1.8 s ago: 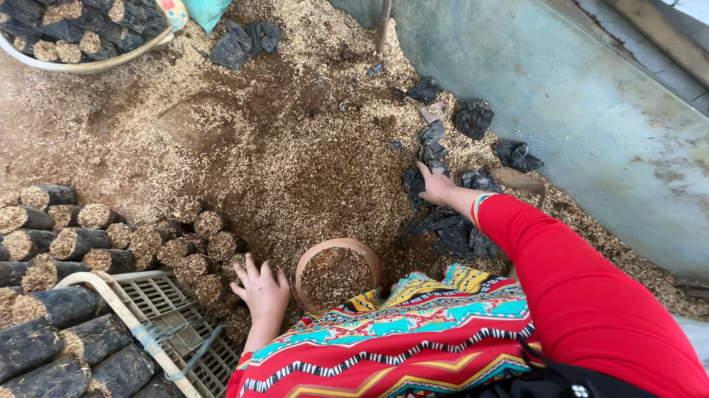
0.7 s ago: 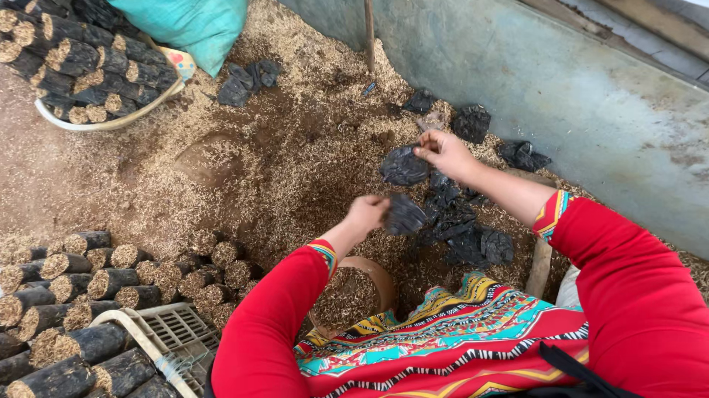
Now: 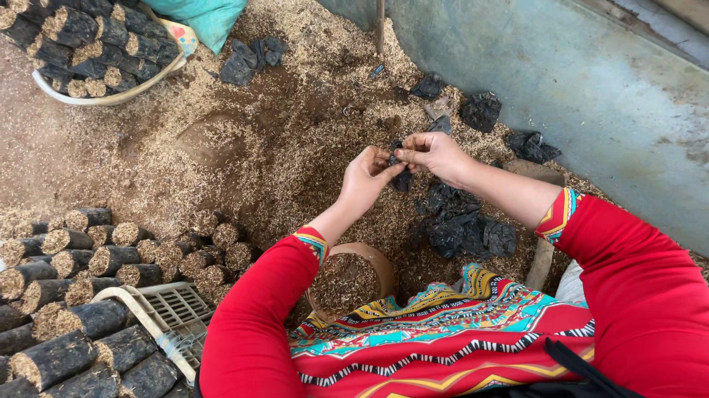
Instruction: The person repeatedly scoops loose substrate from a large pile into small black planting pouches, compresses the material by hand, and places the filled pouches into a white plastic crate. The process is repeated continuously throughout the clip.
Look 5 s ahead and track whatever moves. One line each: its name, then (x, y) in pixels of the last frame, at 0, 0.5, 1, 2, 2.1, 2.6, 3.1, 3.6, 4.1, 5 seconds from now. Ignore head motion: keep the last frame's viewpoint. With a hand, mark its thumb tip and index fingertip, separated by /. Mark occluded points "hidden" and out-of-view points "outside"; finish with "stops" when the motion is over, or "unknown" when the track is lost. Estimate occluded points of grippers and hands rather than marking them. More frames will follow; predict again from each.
small black planting pouch: (399, 167) (376, 165) (375, 161) (380, 172) (380, 171) (370, 176) (366, 186) (343, 184) (324, 206) (323, 216)
left hand: (401, 168)/(388, 160) (378, 157)/(370, 162) (364, 159)/(365, 160) (369, 174)/(369, 167) (364, 183)/(352, 184) (357, 184)/(348, 163) (355, 195)/(351, 175) (327, 198)/(333, 180) (311, 210)/(316, 202) (313, 216)/(316, 207)
right hand: (399, 153)/(401, 155) (386, 172)/(384, 161) (390, 168)/(390, 157) (394, 171)/(392, 167) (401, 167)/(396, 164) (389, 173)/(386, 161) (382, 175)/(380, 167) (355, 186)/(361, 181) (379, 210)/(382, 211) (394, 187)/(393, 184)

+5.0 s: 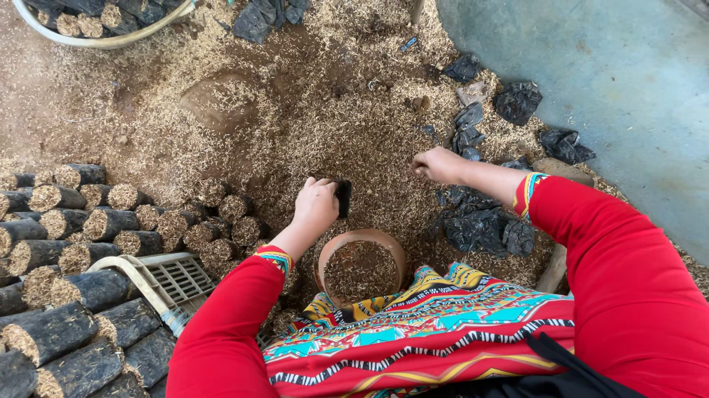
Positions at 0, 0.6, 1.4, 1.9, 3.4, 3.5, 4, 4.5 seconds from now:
small black planting pouch: (342, 198) (345, 196) (351, 196) (348, 200) (346, 214) (346, 215) (334, 207) (339, 216)
left hand: (332, 197)/(335, 188) (334, 202)/(341, 186) (335, 196)/(338, 187) (338, 209)/(343, 189) (336, 211)/(339, 197) (339, 211)/(335, 206) (332, 219)/(330, 193) (329, 215)/(331, 196)
right hand: (417, 173)/(416, 170) (439, 130)/(431, 111) (349, 217)/(354, 181) (373, 200)/(368, 196) (379, 217)/(371, 189) (381, 222)/(369, 197) (360, 191)/(357, 188) (351, 219)/(345, 217)

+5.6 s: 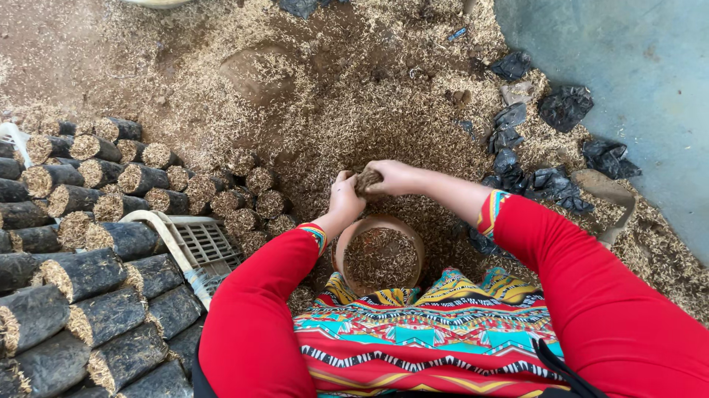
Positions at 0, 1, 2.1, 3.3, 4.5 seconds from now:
left hand: (360, 196)/(359, 182) (355, 195)/(354, 183) (363, 202)/(370, 212) (361, 178)/(345, 179) (366, 188)/(364, 176)
right hand: (367, 190)/(367, 179) (367, 189)/(367, 178) (393, 192)/(390, 185) (402, 208)/(392, 183) (396, 210)/(391, 192)

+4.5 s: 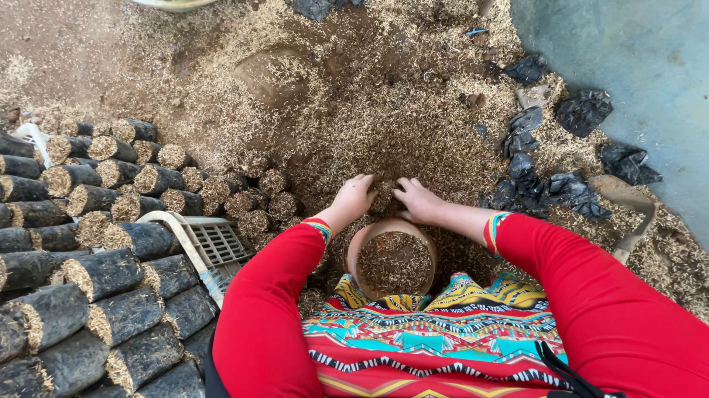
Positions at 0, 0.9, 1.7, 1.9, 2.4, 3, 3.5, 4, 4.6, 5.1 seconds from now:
small black planting pouch: (382, 197) (368, 200) (379, 199) (379, 199) (379, 199) (374, 201) (376, 194) (372, 190) (383, 242) (388, 258)
left hand: (375, 192)/(373, 180) (358, 184)/(357, 184) (357, 193)/(368, 176) (357, 191)/(366, 178) (359, 147)/(349, 128) (368, 201)/(370, 211) (362, 195)/(357, 210) (360, 192)/(356, 203) (369, 237)/(371, 237) (375, 246)/(366, 239)
right hand: (404, 215)/(400, 197) (375, 206)/(369, 201) (411, 211)/(402, 188) (411, 212)/(401, 190) (407, 213)/(401, 192) (378, 193)/(371, 182) (388, 175)/(382, 176) (387, 181)/(391, 181) (402, 234)/(397, 224) (407, 252)/(383, 248)

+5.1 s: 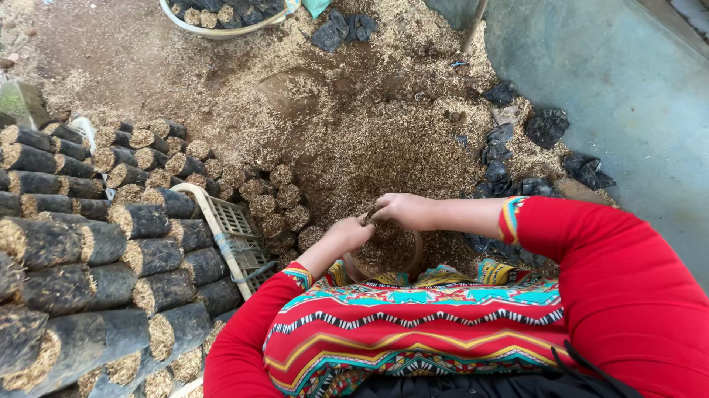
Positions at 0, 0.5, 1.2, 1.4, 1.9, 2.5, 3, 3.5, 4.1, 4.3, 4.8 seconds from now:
small black planting pouch: (378, 226) (377, 218) (376, 210) (372, 209) (369, 211) (369, 213) (363, 214) (362, 215) (363, 215) (363, 215) (369, 214)
left hand: (368, 225)/(361, 223) (381, 211)/(381, 207) (368, 203)/(361, 198) (366, 203)/(362, 199) (366, 201)/(362, 200) (365, 206)/(365, 204) (364, 206)/(363, 204) (361, 206)/(360, 205) (363, 206)/(365, 198) stops
right hand: (394, 221)/(374, 217) (403, 237)/(384, 232) (421, 206)/(406, 193) (423, 207)/(410, 197) (385, 206)/(373, 197) (395, 220)/(372, 214) (387, 232)/(367, 229) (390, 225)/(368, 224) (393, 227)/(367, 225) (391, 226)/(366, 225) (383, 204)/(373, 198)

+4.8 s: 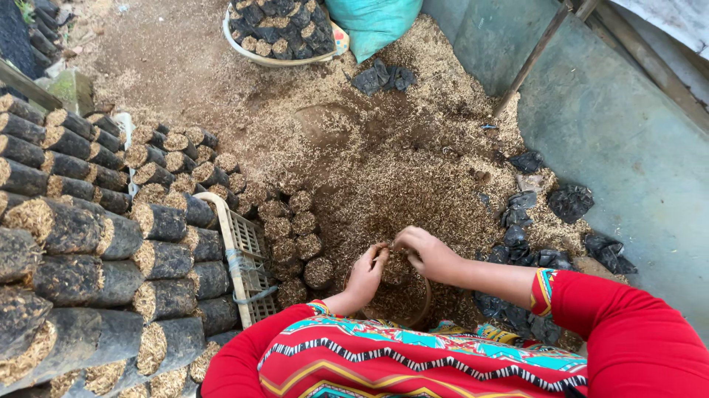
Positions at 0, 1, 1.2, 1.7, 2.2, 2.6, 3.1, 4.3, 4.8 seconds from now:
small black planting pouch: (394, 265) (411, 225) (396, 240) (317, 287) (322, 344) (337, 322) hidden hidden hidden
left hand: (386, 252)/(388, 245) (402, 203)/(398, 198) (392, 221)/(391, 216) (306, 281)/(305, 267) (308, 340)/(305, 332) (331, 319)/(323, 321) (328, 315)/(316, 313) (344, 338)/(340, 321) (357, 255)/(356, 252)
right hand: (408, 258)/(399, 250) (425, 214)/(426, 220) (407, 239)/(416, 247) (409, 264)/(411, 244) (514, 242)/(508, 229) (513, 259)/(506, 246) (504, 262)/(498, 247) (503, 270)/(495, 255) (561, 255)/(556, 248)

